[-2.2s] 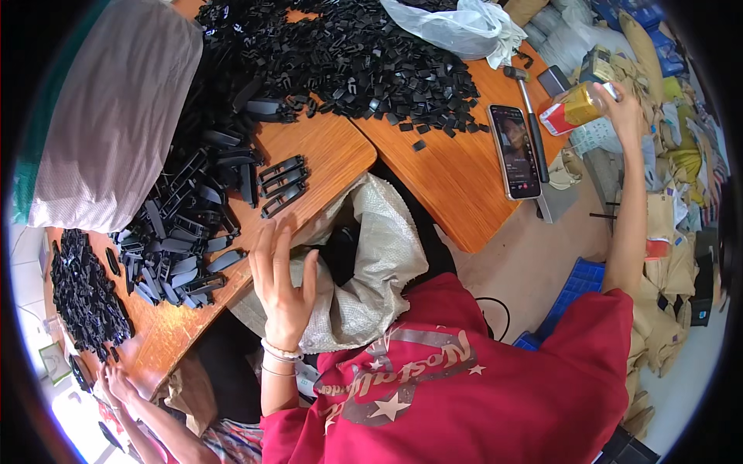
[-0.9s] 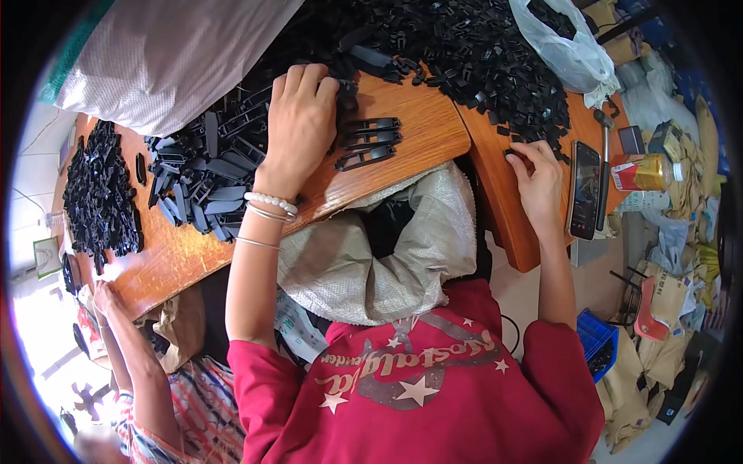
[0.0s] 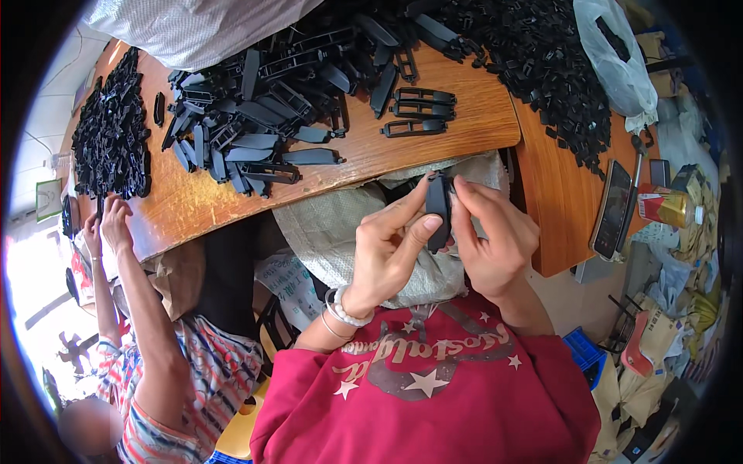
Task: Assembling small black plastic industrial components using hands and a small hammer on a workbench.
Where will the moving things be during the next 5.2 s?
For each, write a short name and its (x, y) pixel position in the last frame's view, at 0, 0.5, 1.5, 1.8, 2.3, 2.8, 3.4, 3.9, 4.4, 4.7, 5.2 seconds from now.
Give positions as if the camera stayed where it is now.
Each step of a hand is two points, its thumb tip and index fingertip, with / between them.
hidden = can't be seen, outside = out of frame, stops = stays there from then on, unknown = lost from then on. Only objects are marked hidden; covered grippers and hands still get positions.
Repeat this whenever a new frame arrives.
long black plastic housing: (438, 212) (443, 219) (417, 199) (416, 166) (421, 125) stops
long black plastic housing: hidden hidden hidden hidden hidden (372, 71) (418, 177) (414, 180) (431, 198) (439, 203) (426, 199)
small black plastic clip: hidden hidden hidden hidden hidden hidden (529, 115) (506, 138) (441, 172) (455, 176) hidden
left hand: (434, 218)/(425, 176) (443, 226)/(438, 181) (411, 191)/(433, 193) (383, 158)/(382, 160) (395, 66)/(397, 63) (397, 100)/(380, 58) (413, 190)/(418, 157) (394, 183)/(417, 161) (422, 203)/(430, 170) (425, 203)/(440, 169) (414, 199)/(434, 178)
right hand: (457, 196)/(457, 180) (462, 209)/(468, 186) (445, 209)/(429, 178) (444, 177)/(444, 152) (484, 102)/(482, 97) (549, 118)/(547, 109) (533, 115)/(538, 106) (498, 141)/(505, 136) (446, 187)/(449, 166) (461, 190)/(462, 170) (445, 206)/(435, 174)

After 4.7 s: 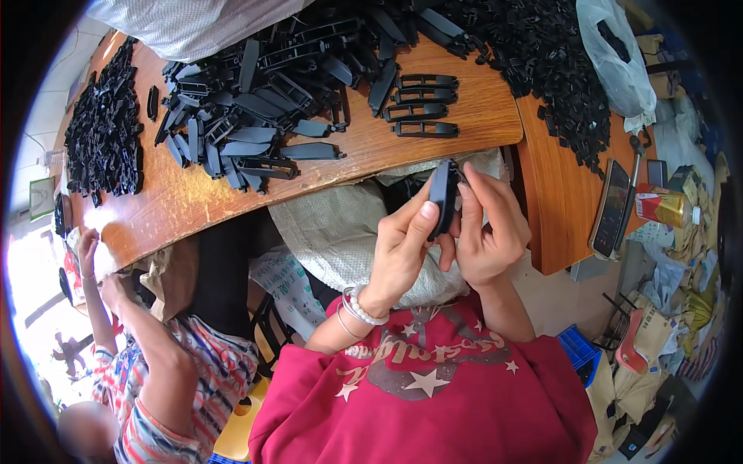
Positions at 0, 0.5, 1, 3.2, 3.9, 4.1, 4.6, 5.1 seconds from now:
long black plastic housing: (442, 200) (428, 193) (423, 145) (414, 116) stops
long black plastic housing: (382, 86) (382, 86) (389, 71) (410, 176) (414, 182) (412, 182) (405, 167) (422, 130)
small black plastic clip: hidden hidden hidden (488, 105) (425, 161) (421, 157) hidden hidden
left hand: (427, 199)/(442, 165) (416, 195)/(436, 174) (382, 104)/(378, 92) (387, 160)/(430, 157) (406, 177)/(431, 171) (406, 178)/(417, 154) (372, 142)/(370, 138) (280, 68)/(273, 47)
right hand: (464, 187)/(466, 166) (448, 203)/(438, 169) (437, 164)/(434, 140) (481, 106)/(487, 90) (432, 173)/(433, 155) (437, 188)/(426, 155) (430, 178)/(429, 155) (498, 117)/(504, 113)

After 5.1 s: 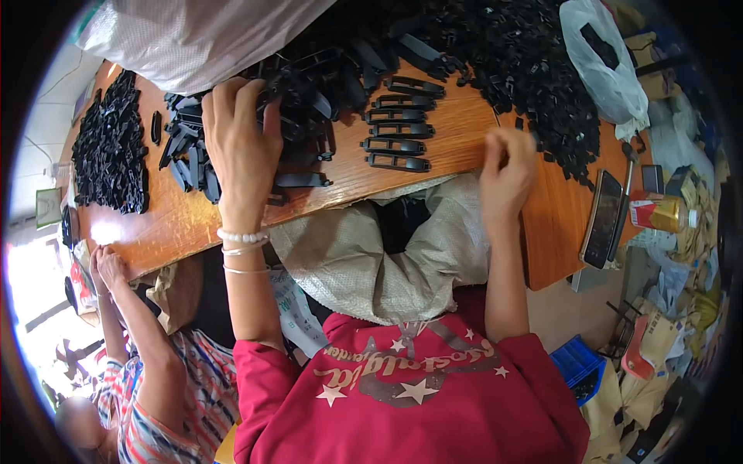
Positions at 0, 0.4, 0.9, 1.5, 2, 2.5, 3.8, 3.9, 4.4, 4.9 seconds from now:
small hammer: (626, 195) (626, 195) (626, 195) (626, 195) (626, 195) (626, 195) (483, 209) (474, 211) (471, 193) (479, 181)
long black plastic housing: (265, 102) (405, 212) (424, 227) (421, 234) (388, 240) (396, 192) (417, 166) (414, 167) (421, 163) (421, 163)
small black plastic clip: hidden (513, 113) (469, 164) (429, 207) hidden hidden hidden hidden hidden hidden
left hand: (271, 102)/(263, 82) (412, 222)/(405, 196) (418, 220)/(435, 193) (425, 233)/(418, 191) (386, 215)/(419, 215) (381, 201)/(383, 183) (401, 184)/(403, 164) stops
right hand: (483, 138)/(489, 134) (501, 110)/(513, 109) (474, 165)/(480, 154) (438, 222)/(436, 204) (415, 237)/(403, 209) (489, 201)/(492, 189) (485, 267)/(495, 221) (478, 272)/(484, 228) (480, 255)/(483, 210) (490, 245)/(493, 202)

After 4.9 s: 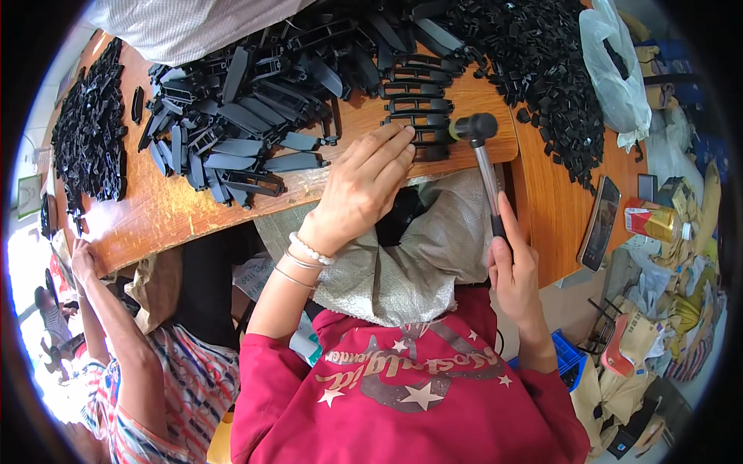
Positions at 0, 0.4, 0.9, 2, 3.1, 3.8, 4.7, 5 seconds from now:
small hammer: (488, 177) (482, 168) (503, 147) (475, 121) (640, 204) (623, 209) stops
long black plastic housing: (419, 104) (419, 104) (419, 104) (419, 104) hidden hidden hidden (435, 115)
long black plastic housing: (418, 119) (418, 119) (418, 119) (418, 119) hidden hidden hidden (451, 110)
long black plastic housing: (432, 137) (432, 137) (432, 137) (432, 137) hidden hidden hidden (460, 104)
long black plastic housing: (431, 153) (431, 153) (431, 153) hidden hidden hidden (467, 131) (472, 101)
set of three black plastic housings: (419, 75) (419, 75) (419, 75) (419, 75) (419, 75) (419, 75) (404, 83) (394, 122)
left hand: (404, 170)/(412, 149) (410, 169)/(416, 138) (422, 174)/(419, 131) (458, 178)/(425, 92) (458, 159)/(433, 81) (445, 140)/(425, 82) (440, 106)/(417, 83) (386, 152)/(388, 133)
right hand: (494, 244)/(499, 200) (492, 231)/(495, 188) (512, 215)/(517, 169) (498, 180)/(497, 138) (619, 234)/(637, 213) (550, 223)/(552, 210) (455, 153)/(479, 133) (462, 115)/(472, 89)

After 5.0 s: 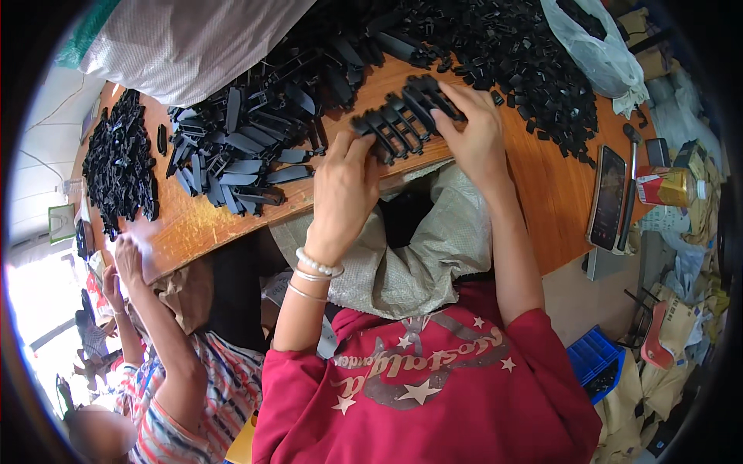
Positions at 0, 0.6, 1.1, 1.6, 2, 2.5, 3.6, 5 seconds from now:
long black plastic housing: (418, 108) (406, 94) stops
long black plastic housing: (430, 101) (407, 83) stops
long black plastic housing: (442, 96) (416, 72) stops
set of three black plastic housings: (378, 130) (396, 138) (397, 137) (394, 134) (391, 136) (395, 137) (394, 136) (409, 141)
left hand: (370, 157)/(370, 140) (403, 168)/(392, 152) (400, 173)/(390, 156) (390, 169)/(388, 154) (391, 165)/(386, 156) (391, 163)/(387, 155) (391, 166)/(386, 153) (402, 168)/(389, 145)
right hand: (437, 111)/(444, 86) (470, 71)/(465, 62) (456, 59)/(457, 55) (413, 148)/(419, 145) (414, 144)/(422, 142) (438, 63)/(437, 60) (463, 123)/(461, 114) (465, 72)/(472, 66)

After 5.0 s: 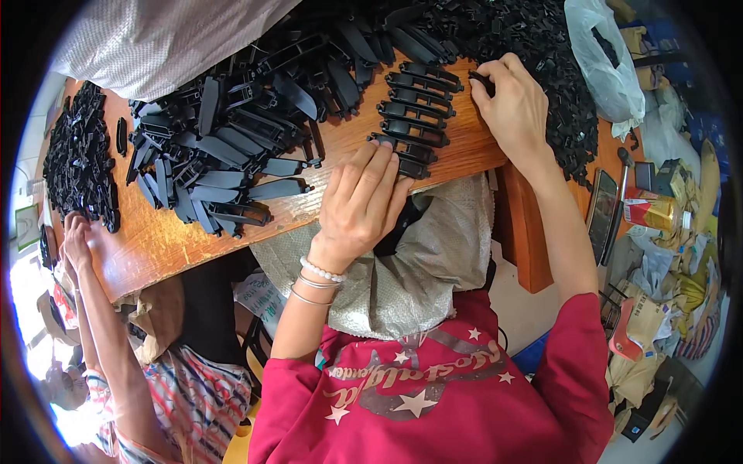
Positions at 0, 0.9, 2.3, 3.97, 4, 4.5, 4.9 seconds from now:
left hand: (403, 181)/(394, 156) (436, 185)/(408, 134) (432, 186)/(406, 134) (445, 188)/(410, 125) stops
right hand: (477, 79)/(485, 73) (434, 144)/(434, 124) (525, 76)/(524, 62) (440, 123)/(440, 116) (448, 119)/(449, 112) (512, 67)/(513, 47) (512, 67)/(515, 55)

